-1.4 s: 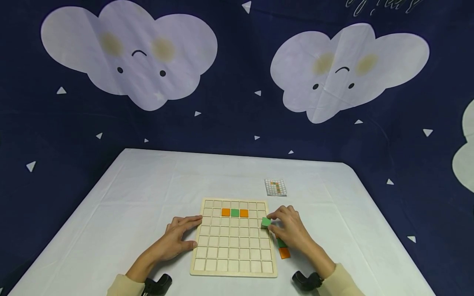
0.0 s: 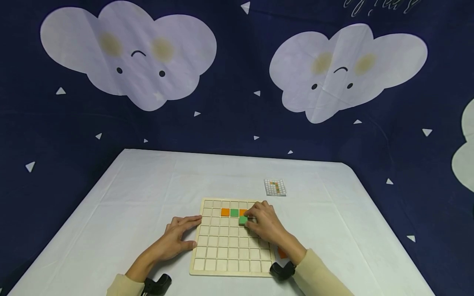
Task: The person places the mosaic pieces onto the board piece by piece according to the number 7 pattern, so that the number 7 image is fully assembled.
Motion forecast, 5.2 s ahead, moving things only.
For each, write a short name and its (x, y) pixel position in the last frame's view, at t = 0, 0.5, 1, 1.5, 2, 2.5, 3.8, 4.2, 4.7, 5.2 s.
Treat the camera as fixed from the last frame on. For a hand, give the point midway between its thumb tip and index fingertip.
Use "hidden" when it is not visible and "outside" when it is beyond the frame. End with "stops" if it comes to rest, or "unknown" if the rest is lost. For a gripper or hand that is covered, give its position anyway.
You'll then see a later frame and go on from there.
right hand: (245, 220) (245, 221) (245, 222) (249, 220) (262, 222) (276, 231) (290, 254) stops

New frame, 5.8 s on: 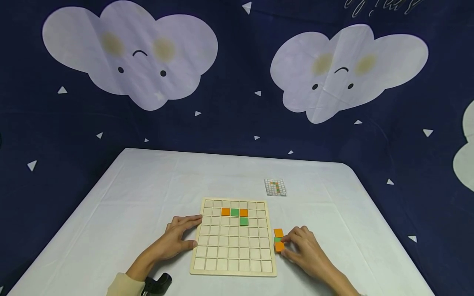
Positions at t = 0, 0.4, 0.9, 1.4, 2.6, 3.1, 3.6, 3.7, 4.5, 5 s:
orange square mosaic tile: (279, 247) (271, 241) (261, 236) (252, 232) (244, 231) stops
right hand: (282, 248) (274, 243) (264, 238) (253, 234) (246, 232) (246, 232) (246, 232) (246, 232) (257, 226) (268, 228)

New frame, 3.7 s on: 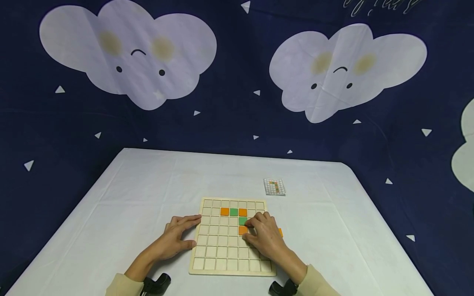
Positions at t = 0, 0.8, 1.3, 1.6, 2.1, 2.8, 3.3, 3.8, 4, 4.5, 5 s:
right hand: (245, 232) (256, 226) (267, 227) (273, 232) (280, 233) (283, 244) (282, 245) (281, 243) (281, 244) (281, 243) (276, 239)

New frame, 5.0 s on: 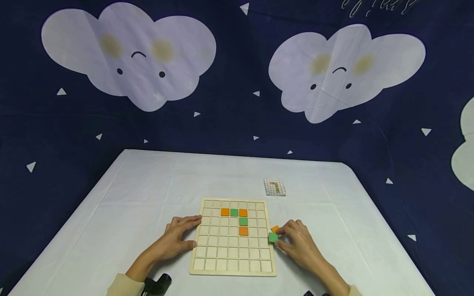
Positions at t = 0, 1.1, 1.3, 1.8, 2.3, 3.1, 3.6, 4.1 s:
green square mosaic tile: (273, 238) (251, 239) (248, 240) (245, 240) stops
right hand: (276, 240) (255, 241) (252, 242) (248, 242) (246, 242) (249, 241) (259, 234) (265, 232)

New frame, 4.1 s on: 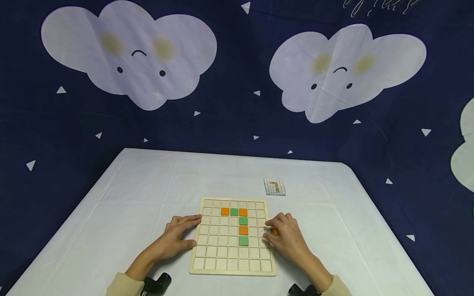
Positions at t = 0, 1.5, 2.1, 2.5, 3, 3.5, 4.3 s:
orange square mosaic tile: (276, 231) (277, 230) (277, 229) (277, 228) (278, 228) (273, 230) (260, 242)
right hand: (265, 232) (278, 233) (280, 231) (281, 231) (282, 230) (277, 233) (264, 245)

